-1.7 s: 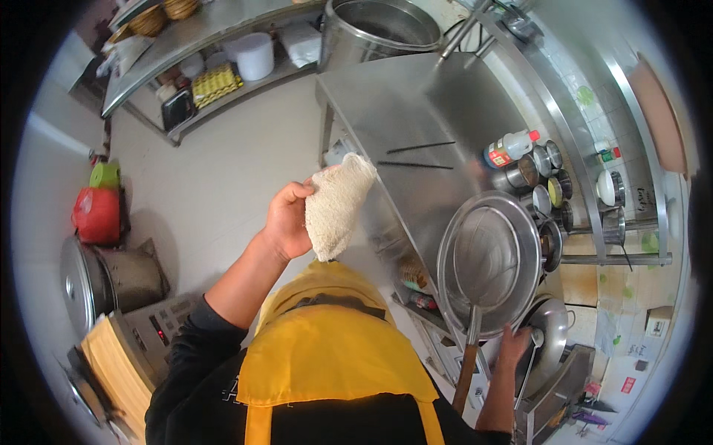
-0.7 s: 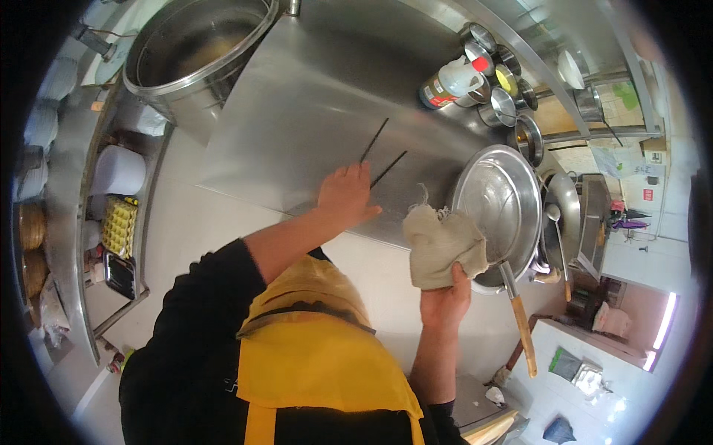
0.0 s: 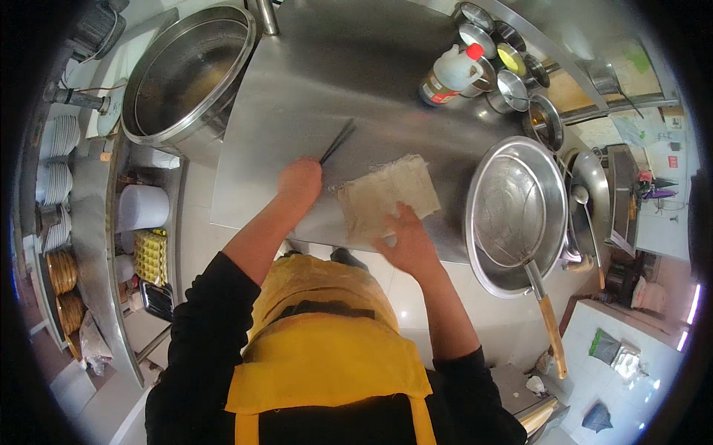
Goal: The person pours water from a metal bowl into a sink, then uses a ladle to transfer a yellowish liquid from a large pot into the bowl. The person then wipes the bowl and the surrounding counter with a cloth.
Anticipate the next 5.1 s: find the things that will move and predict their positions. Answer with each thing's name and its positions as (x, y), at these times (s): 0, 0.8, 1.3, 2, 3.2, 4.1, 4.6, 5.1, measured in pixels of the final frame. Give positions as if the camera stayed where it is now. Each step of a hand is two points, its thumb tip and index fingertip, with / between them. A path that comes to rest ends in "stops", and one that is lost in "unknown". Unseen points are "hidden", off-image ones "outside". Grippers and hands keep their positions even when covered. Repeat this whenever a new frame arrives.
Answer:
beige cleaning cloth: (385, 197) (356, 193) (292, 64) (327, 98) (323, 38) (342, 41) (415, 155) (402, 139)
pair of black chopsticks: (334, 145) (174, 208) (176, 281) (167, 262) (239, 171) (223, 172) (432, 68) (446, 36)
plastic bottle with red cap: (450, 76) (450, 76) (450, 76) (450, 76) (450, 76) (450, 76) (450, 76) (436, 68)
left hand: (314, 178)/(309, 172) (183, 231)/(186, 233) (188, 299)/(192, 299) (177, 284)/(181, 282) (231, 199)/(214, 178) (217, 199)/(209, 176) (401, 74)/(410, 49) (430, 59)/(423, 45)
right hand: (382, 231)/(392, 210) (340, 206)/(348, 176) (272, 62)/(282, 41) (304, 92)/(319, 71) (301, 43)/(312, 22) (331, 25)/(337, 18) (387, 148)/(414, 138) (380, 135)/(403, 120)

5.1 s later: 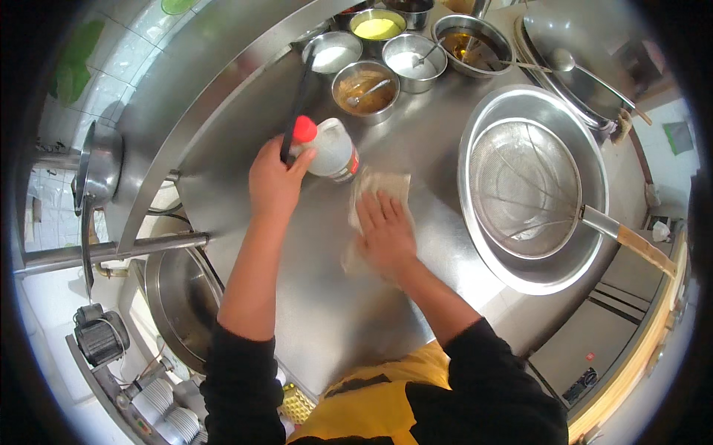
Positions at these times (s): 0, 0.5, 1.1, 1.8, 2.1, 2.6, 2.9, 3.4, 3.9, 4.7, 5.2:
beige cleaning cloth: (379, 217) (341, 179) (398, 230) (353, 316) (362, 304) (421, 281) (415, 299) (462, 306) (449, 360) (217, 391) (203, 379)
pair of black chopsticks: (296, 109) (228, 203) (231, 143) (297, 282) (341, 291) (486, 214) (377, 253) (258, 355) (292, 342) (301, 344) (301, 344)
plastic bottle with red cap: (328, 149) (275, 212) (281, 167) (315, 120) stops
wide steel basin: (534, 189) (534, 189) (534, 189) (534, 189) (534, 189) (533, 192) (484, 225) (340, 294) (305, 329) stops
mesh strainer with wooden handle: (525, 188) (525, 188) (525, 188) (525, 188) (525, 188) (527, 193) (484, 214) (329, 291) (302, 324) stops
steel saucepan-style ladle: (100, 165) (100, 165) (100, 165) (100, 165) (100, 165) (100, 165) (100, 165) (100, 165) (100, 165) (100, 165) (84, 123)
left hand: (313, 153)/(294, 143) (251, 227)/(241, 227) (260, 173)/(254, 172) (309, 303)/(309, 293) (355, 322)/(355, 307) (490, 240)/(482, 247) (396, 263)/(392, 269) (263, 346)/(267, 351) (304, 365)/(288, 342) (201, 385)/(206, 377) (191, 380)/(189, 369)
right hand: (359, 235)/(363, 200) (325, 194)/(323, 165) (378, 247)/(384, 215) (363, 334)/(348, 313) (334, 332)/(334, 306) (413, 318)/(418, 290) (424, 320)/(424, 301) (462, 319)/(460, 304) (462, 353)/(457, 342) (124, 345)/(123, 321) (119, 202)/(121, 192)

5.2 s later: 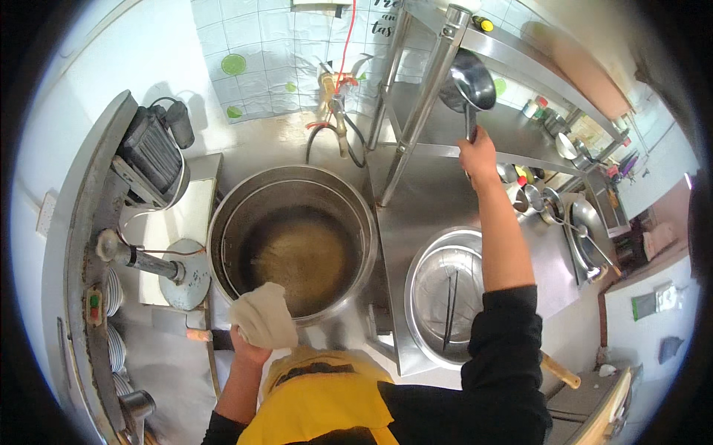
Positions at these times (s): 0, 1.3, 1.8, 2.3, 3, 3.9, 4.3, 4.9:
beige cleaning cloth: (264, 317) (280, 298) (261, 307) (393, 244) (398, 104) (500, 144) (435, 140) (245, 276)
steel saucepan-style ladle: (468, 82) (344, 214) (465, 300) (459, 282) stops
left hand: (240, 310)/(253, 295) (253, 272)/(285, 268) (244, 288)/(259, 284) (370, 236)/(384, 236) (254, 292)/(260, 291) (238, 315)/(240, 312) (248, 297)/(250, 294) (247, 276)/(244, 270)
right hand: (463, 138)/(467, 137) (359, 326)/(379, 299) (464, 358)/(482, 348) (423, 236)/(406, 221) (404, 106)/(399, 100) (493, 151)/(500, 142) (426, 143)/(436, 138) (278, 267)/(277, 259)

